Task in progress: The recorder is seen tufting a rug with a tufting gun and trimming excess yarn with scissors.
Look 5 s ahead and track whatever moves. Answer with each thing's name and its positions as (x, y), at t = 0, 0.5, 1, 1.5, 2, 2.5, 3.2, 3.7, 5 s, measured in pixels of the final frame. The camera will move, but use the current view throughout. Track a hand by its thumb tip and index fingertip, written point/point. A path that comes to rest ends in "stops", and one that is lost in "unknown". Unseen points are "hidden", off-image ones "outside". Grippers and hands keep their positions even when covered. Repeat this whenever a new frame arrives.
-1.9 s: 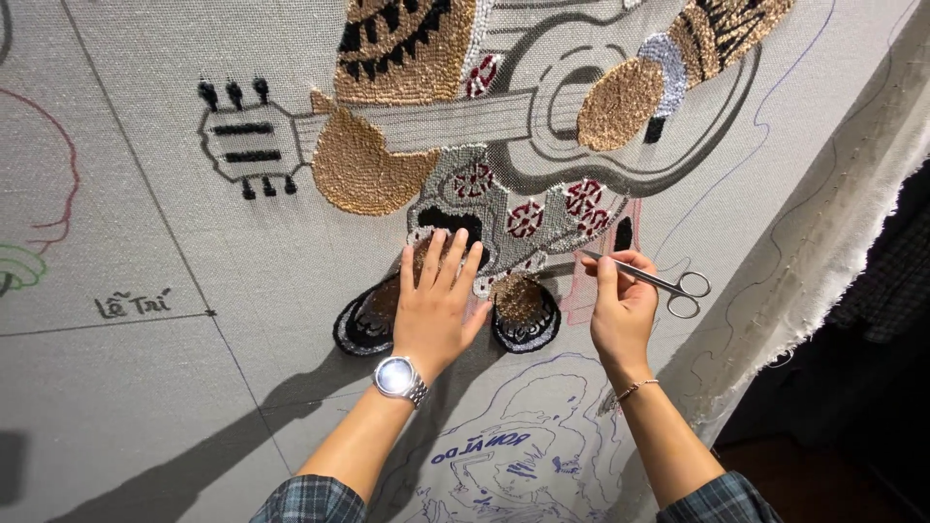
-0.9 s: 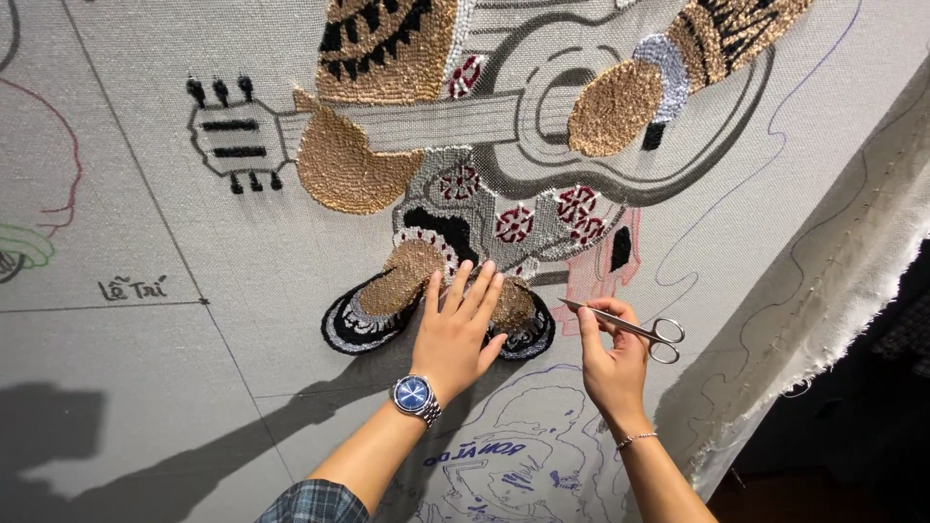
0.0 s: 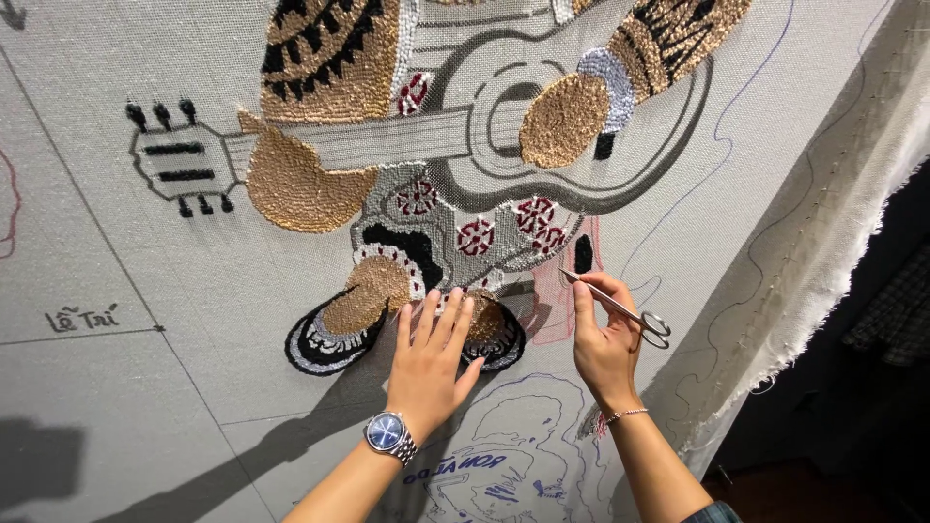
small silver scissors: (620, 308) (629, 294) (597, 281) (588, 272) (588, 271) (590, 272) (587, 272) (587, 274) (588, 264)
left hand: (481, 360)/(467, 300) (537, 308)/(540, 244) (536, 309)/(533, 237) (533, 313)/(534, 246) (534, 311)/(538, 245) (535, 310)/(537, 244) (534, 310)/(536, 244) (529, 306)/(531, 241) (528, 306)/(527, 240)
right hand: (577, 289)/(581, 280) (588, 271)/(592, 262) (562, 265)/(564, 253) (553, 258)/(555, 248) (551, 254)/(555, 246) (553, 254)/(557, 247) (548, 254)/(552, 246) stops

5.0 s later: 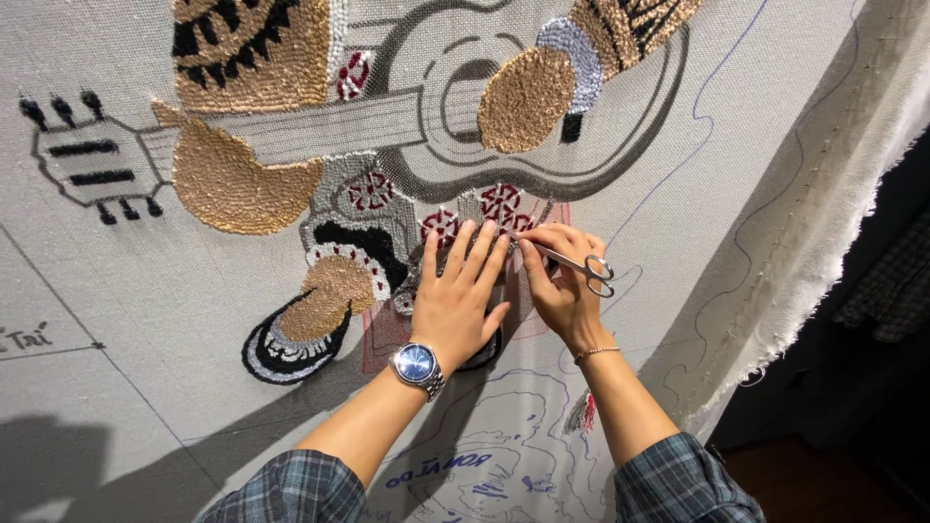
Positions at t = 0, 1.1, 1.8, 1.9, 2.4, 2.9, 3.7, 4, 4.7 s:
small silver scissors: (568, 261) (571, 263) (573, 265) (572, 266) (571, 264) (586, 259) (503, 275) (496, 271) (495, 267)
left hand: (507, 306)/(502, 235) (509, 304)/(504, 233) (512, 304)/(507, 233) (512, 305)/(507, 234) (512, 301)/(507, 231) (507, 307)/(502, 243) (448, 305)/(424, 238) stops
right hand: (523, 246)/(522, 238) (528, 245)/(530, 238) (529, 245)/(529, 236) (530, 246)/(530, 238) (528, 244)/(529, 235) (538, 232)/(539, 222) (459, 252)/(457, 238) (452, 249)/(450, 238) (451, 246)/(451, 239)

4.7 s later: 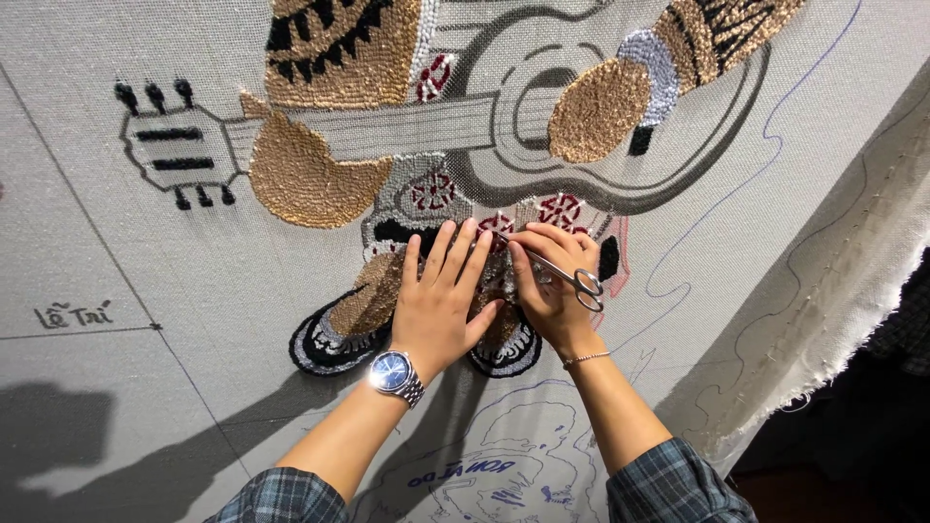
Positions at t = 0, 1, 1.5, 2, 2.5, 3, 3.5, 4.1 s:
small silver scissors: (557, 272) (554, 271) (591, 289) (588, 295) (573, 294) (567, 292) (574, 298) (575, 301)
left hand: (496, 305)/(486, 233) (496, 303)/(482, 231) (503, 251)/(486, 246) (491, 249)/(481, 244) (483, 274)/(472, 273) (497, 256)/(482, 250) (494, 252)/(485, 253) (499, 265)/(480, 266)
right hand: (513, 247)/(513, 240) (508, 250)/(509, 242) (541, 262)/(541, 253) (537, 264)/(536, 256) (524, 265)/(524, 254) stops

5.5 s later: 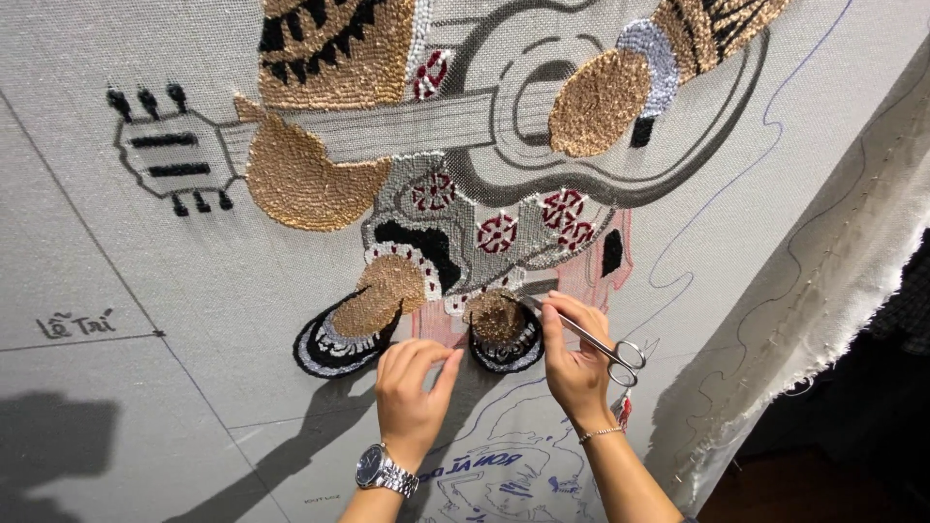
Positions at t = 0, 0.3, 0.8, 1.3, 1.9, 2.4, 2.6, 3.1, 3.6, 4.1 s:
small silver scissors: (591, 340) (587, 384) (552, 426) (559, 468) (589, 487) (680, 459) (689, 434) (669, 382) (657, 309) (595, 294)
left hand: (458, 356)/(448, 357) (457, 388)/(448, 374) (471, 441)/(468, 424) (465, 466)/(476, 454) (495, 505)/(500, 494) (457, 482)/(472, 482) (472, 466)/(467, 442) (508, 435)/(501, 416) (542, 286)/(533, 256) (516, 284)/(523, 236)
right hand: (546, 313)/(545, 302) (541, 356)/(535, 349) (507, 420)/(504, 419) (514, 465)/(505, 455) (573, 491)/(557, 477) (660, 454)/(639, 447) (666, 430)/(645, 423) (654, 378)/(637, 375) (621, 309)/(618, 302) (559, 280)/(562, 267)

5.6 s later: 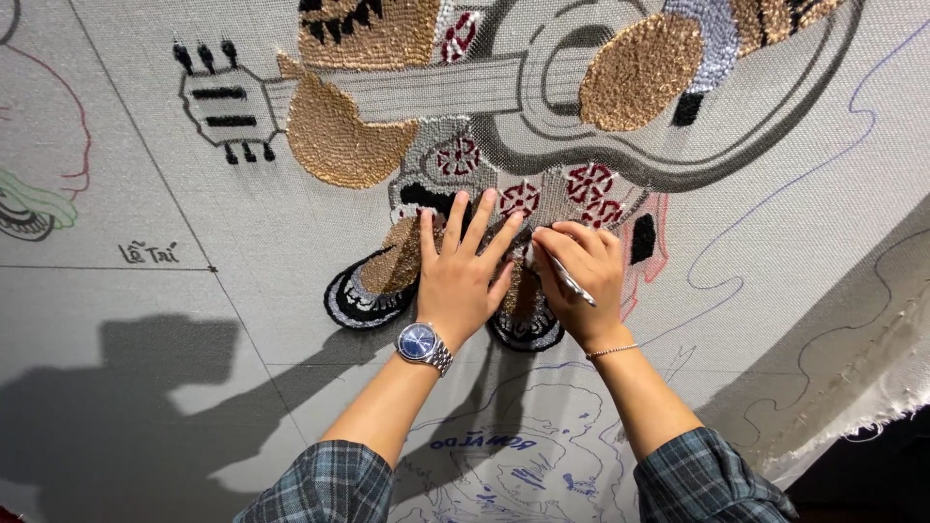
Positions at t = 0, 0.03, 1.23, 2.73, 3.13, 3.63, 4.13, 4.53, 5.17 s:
small silver scissors: (562, 273) (561, 271) (554, 272) (621, 269) (619, 278) (618, 288) (597, 287) (587, 282) (633, 299)
left hand: (510, 265)/(520, 215) (510, 264)/(522, 215) (509, 268)/(521, 215) (522, 271)/(524, 221) (537, 271)/(549, 212) (538, 273)/(550, 214) (539, 276)/(550, 214) (540, 275)/(550, 215) (548, 275)/(551, 220)
right hand: (535, 247)/(537, 237) (533, 247)/(536, 236) (530, 243)/(530, 235) (584, 236)/(586, 228) (578, 244)/(578, 234) (576, 252)/(577, 245) (563, 257)/(564, 249) (558, 252)/(561, 243) (601, 268)/(603, 258)

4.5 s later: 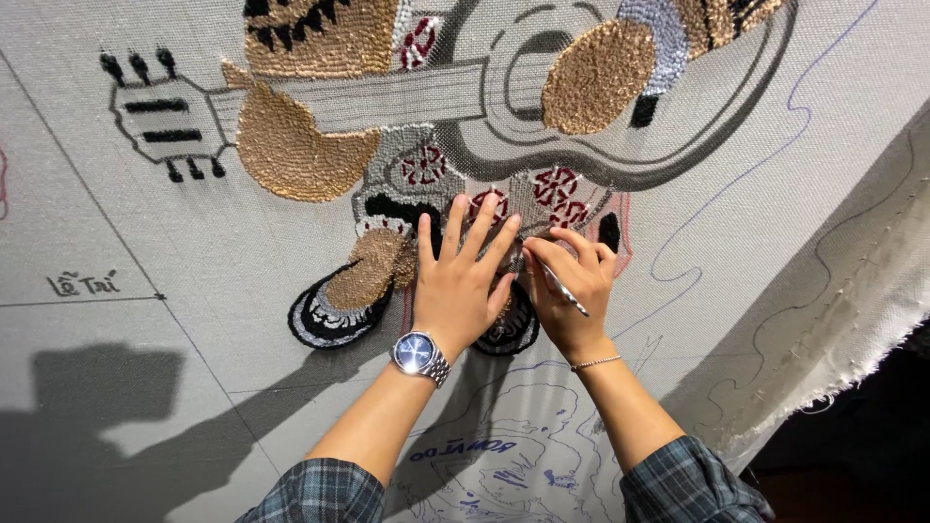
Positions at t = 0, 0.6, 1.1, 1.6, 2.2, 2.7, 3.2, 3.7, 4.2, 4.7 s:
small silver scissors: (557, 282) (602, 295) (595, 284) (622, 295) (640, 291) (582, 341) (557, 393) (544, 442) outside outside
left hand: (510, 277)/(516, 217) (517, 277)/(517, 222) (520, 282)/(539, 232) (523, 298)/(535, 244) (511, 323)/(506, 267) (518, 376)/(518, 340) (521, 364)/(532, 357) (492, 426)/(502, 410) outside/(481, 518) outside
right hand: (526, 253)/(529, 244) (568, 266)/(570, 257) (560, 257)/(563, 248) (580, 265)/(580, 257) (609, 284)/(589, 299) (596, 340)/(579, 370) (572, 392)/(546, 407) (558, 450)/(545, 455) outside outside

